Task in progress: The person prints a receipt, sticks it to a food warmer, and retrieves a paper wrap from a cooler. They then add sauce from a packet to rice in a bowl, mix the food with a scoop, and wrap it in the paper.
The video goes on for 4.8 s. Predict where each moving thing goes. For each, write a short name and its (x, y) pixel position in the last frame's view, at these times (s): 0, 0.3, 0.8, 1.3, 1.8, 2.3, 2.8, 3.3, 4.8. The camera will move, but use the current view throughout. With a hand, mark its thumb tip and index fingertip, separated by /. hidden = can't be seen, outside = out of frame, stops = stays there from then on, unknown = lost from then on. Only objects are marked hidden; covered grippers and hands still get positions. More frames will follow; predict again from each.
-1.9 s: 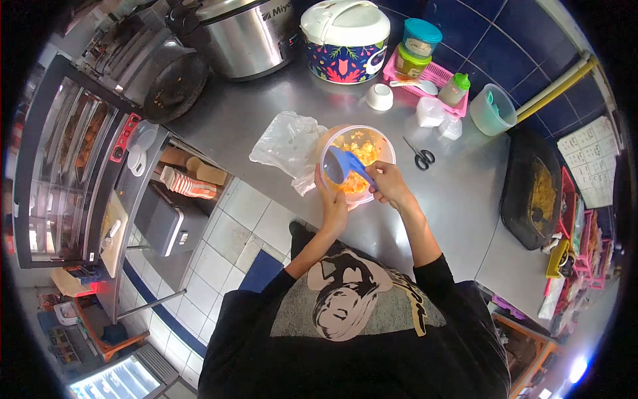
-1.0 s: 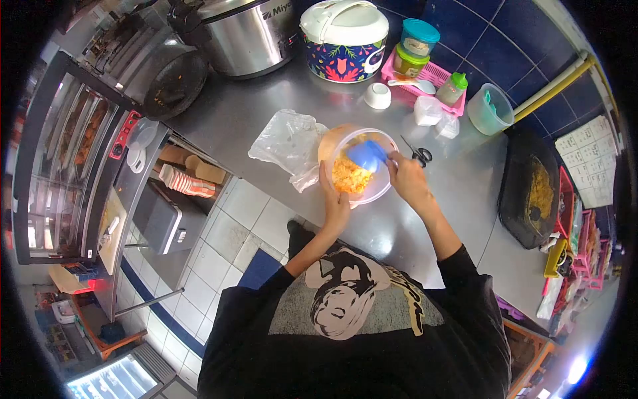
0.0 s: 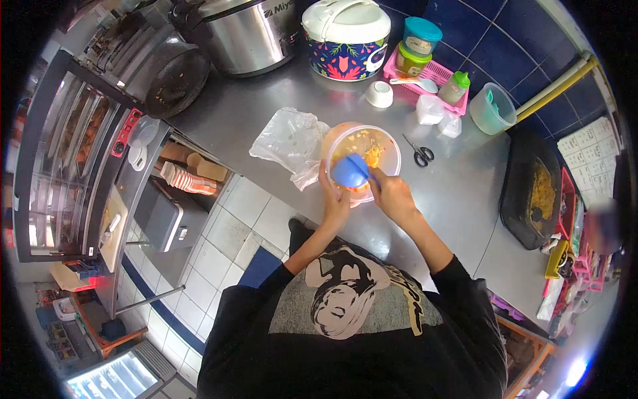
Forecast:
translucent plastic bowl: (361, 162) (362, 161) (365, 164) (362, 163) (363, 164) (361, 164) (362, 161) (367, 156) (377, 162)
blue plastic scoop: (355, 170) (363, 164) (370, 151) (367, 159) (366, 171) (360, 172) (362, 162) (372, 146) (368, 170)
left hand: (346, 193)/(324, 163) (353, 193)/(329, 159) (354, 196)/(330, 161) (352, 194)/(326, 159) (351, 198)/(325, 162) (352, 201)/(326, 162) (355, 189)/(328, 156) (352, 193)/(332, 154) (365, 197)/(344, 159)
right hand: (374, 177)/(373, 168) (383, 172)/(382, 166) (386, 166)/(386, 163) (387, 161)/(388, 159) (391, 173)/(389, 177) (386, 177)/(383, 184) (383, 177)/(381, 164) (376, 166)/(378, 156) (383, 182)/(380, 184)

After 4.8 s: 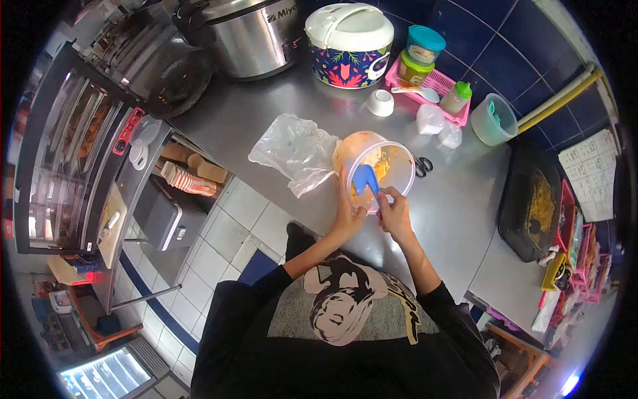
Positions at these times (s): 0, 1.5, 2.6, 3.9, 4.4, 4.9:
translucent plastic bowl: (375, 172) (394, 165) stops
blue plastic scoop: (366, 179) (326, 164) (307, 168) (394, 165) stops
white paper wrap: (294, 151) (289, 150) (289, 151) (302, 169) (295, 174) (297, 177)
left hand: (362, 207)/(342, 169) (267, 158)/(255, 141) (260, 175)/(261, 155) (272, 149)/(271, 139) (285, 186)/(293, 180) (268, 159)/(273, 158)
right hand: (379, 193)/(377, 194) (330, 172)/(323, 175) (298, 189)/(299, 164) (320, 192)/(328, 193) (309, 167)/(310, 165) (298, 196)/(296, 179)

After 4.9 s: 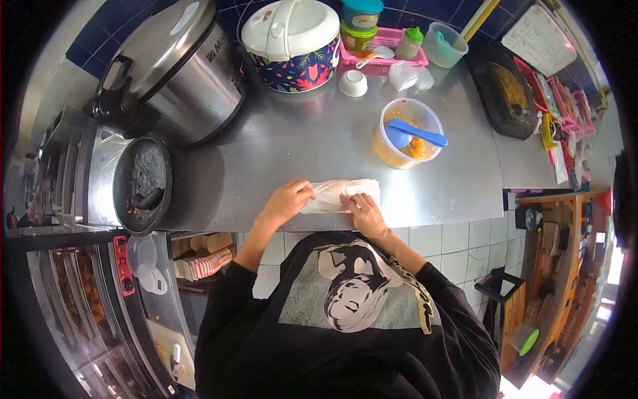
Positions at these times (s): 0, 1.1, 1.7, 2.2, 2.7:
white paper wrap: (339, 196) (334, 197) (336, 203) (333, 199) (385, 194)
left hand: (306, 199)/(310, 195) (314, 194)/(314, 180) (310, 212)/(313, 206) (318, 204)/(317, 193) (370, 202)/(370, 195)
right hand: (353, 211)/(344, 198) (358, 193)/(358, 190) (363, 213)/(359, 206) (350, 190)/(349, 188) (405, 175)/(383, 175)

